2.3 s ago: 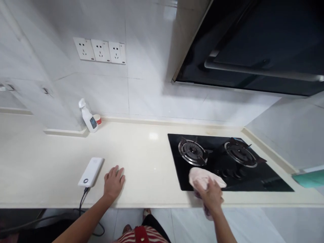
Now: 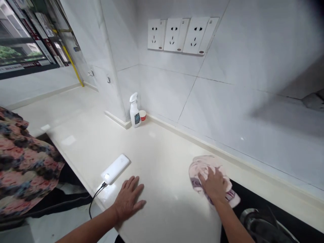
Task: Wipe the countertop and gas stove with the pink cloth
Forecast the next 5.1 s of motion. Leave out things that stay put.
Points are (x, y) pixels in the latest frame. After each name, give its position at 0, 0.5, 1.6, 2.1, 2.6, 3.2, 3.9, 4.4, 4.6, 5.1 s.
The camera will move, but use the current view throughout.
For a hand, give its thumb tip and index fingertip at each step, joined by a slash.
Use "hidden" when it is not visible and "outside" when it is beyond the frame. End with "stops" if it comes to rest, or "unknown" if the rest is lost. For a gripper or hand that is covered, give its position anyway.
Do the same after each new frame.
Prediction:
pink cloth: (212, 178) (158, 152) (191, 233) (174, 198) (135, 209) (142, 211) (144, 183) (128, 207) (147, 188) (169, 228)
left hand: (143, 202)/(143, 186) (142, 200)/(142, 181) (142, 195)/(143, 183) (139, 195)/(140, 182) (130, 236)/(136, 203) outside/(150, 209) (144, 192)/(146, 178) (127, 214)/(132, 199) (149, 190)/(152, 177) (166, 234)/(179, 224)
right hand: (199, 173)/(206, 167) (149, 155)/(153, 146) (177, 237)/(185, 221) (165, 200)/(175, 190) (126, 223)/(134, 203) (153, 237)/(154, 220) outside/(192, 237) outside/(192, 235) stops

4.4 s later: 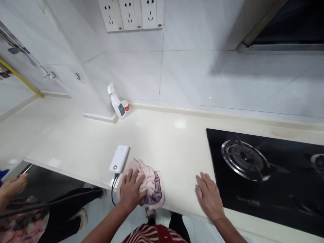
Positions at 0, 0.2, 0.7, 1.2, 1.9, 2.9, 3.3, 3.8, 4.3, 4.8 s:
pink cloth: (144, 184) (153, 163) (180, 180) (168, 158) (182, 163) (172, 178) (170, 182) (152, 189) (224, 218) (236, 184)
left hand: (145, 189)/(145, 176) (156, 164)/(154, 153) (179, 185)/(186, 174) (169, 172)/(174, 162) (193, 172)/(189, 160) (175, 183)/(177, 172) (142, 177)/(143, 167) (136, 180)/(138, 172) (155, 175)/(157, 169) (176, 182)/(180, 176)
right hand: (198, 187)/(197, 177) (198, 186)/(197, 177) (200, 187)/(197, 176) (198, 185)/(197, 176) (199, 186)/(198, 178) (201, 186)/(199, 178) (155, 192)/(155, 176) (140, 212)/(132, 195) (219, 231)/(211, 213) (221, 176)/(225, 166)

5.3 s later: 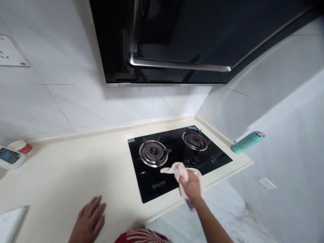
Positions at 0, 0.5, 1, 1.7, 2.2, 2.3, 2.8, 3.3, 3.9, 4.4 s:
pink cloth: (186, 180) (151, 184) (203, 178) (173, 175) (175, 154) (175, 149) (160, 140) (133, 142) (129, 158) (133, 188)
left hand: (102, 217)/(105, 206) (131, 192)/(133, 183) (130, 189)/(132, 183) (130, 190)/(132, 183) (129, 190)/(132, 183) (129, 191)/(132, 184) (129, 193)/(132, 184) (129, 188)/(131, 182) (116, 176)/(112, 166) (125, 181)/(122, 171)
right hand: (181, 177)/(182, 171) (142, 192)/(141, 179) (201, 177)/(207, 174) (175, 175)/(181, 167) (175, 151)/(177, 145) (176, 147)/(177, 141) (161, 139)/(158, 134) (136, 141)/(132, 140) (128, 161)/(124, 159) (134, 187)/(129, 177)

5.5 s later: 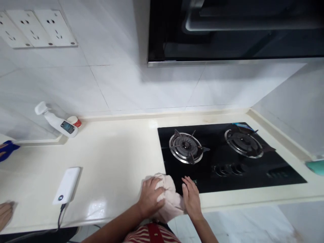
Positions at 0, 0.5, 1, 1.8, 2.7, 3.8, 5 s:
pink cloth: (165, 196) (147, 169) (150, 132) (120, 139) (101, 148) (119, 145) (138, 197)
left hand: (165, 199)/(165, 190) (153, 169)/(154, 161) (154, 129)/(154, 127) (132, 139)/(126, 135) (104, 149)/(100, 144) (123, 145)/(119, 139) (142, 201)/(143, 185)
right hand: (184, 185)/(181, 178) (163, 175)/(165, 167) (160, 174)/(165, 167) (160, 175)/(166, 167) (160, 176)/(167, 168) (161, 174)/(167, 167) (164, 175)/(167, 169)

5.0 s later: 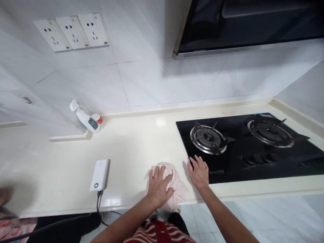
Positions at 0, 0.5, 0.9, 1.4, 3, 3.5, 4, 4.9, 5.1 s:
pink cloth: (166, 184) (158, 180) (200, 160) (198, 189) (277, 187) (169, 192) (156, 173) (177, 198) (216, 194)
left hand: (170, 187)/(170, 173) (140, 179)/(139, 170) (144, 181)/(143, 174) (144, 181)/(143, 174) (146, 181)/(143, 174) (146, 183)/(144, 176) (123, 192)/(125, 184) (124, 188)/(123, 185) (123, 187)/(122, 183)
right hand: (189, 163)/(190, 159) (147, 182)/(146, 170) (196, 155)/(198, 149) (203, 188)/(198, 181) (260, 181)/(272, 179) (166, 208)/(163, 191) (149, 186)/(148, 172) (179, 208)/(170, 205) (221, 204)/(215, 198)

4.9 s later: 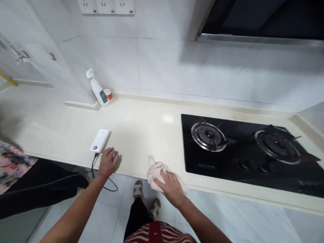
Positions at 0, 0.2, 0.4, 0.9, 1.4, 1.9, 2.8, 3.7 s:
pink cloth: (162, 175) (198, 183) (238, 191) (235, 173) (223, 167) (171, 164) (150, 172) (162, 129)
left hand: (117, 155)/(117, 153) (117, 154)/(117, 152) (117, 154)/(117, 151) (118, 154)/(117, 150) (118, 154)/(117, 151) (118, 154)/(117, 150) (151, 156)/(150, 148) (120, 101)/(121, 100)
right hand: (161, 184)/(154, 179) (200, 192)/(196, 186) (239, 200)/(238, 189) (257, 174)/(250, 172) (217, 163)/(221, 159) (169, 164)/(172, 155) (156, 169)/(158, 159) (186, 105)/(186, 108)

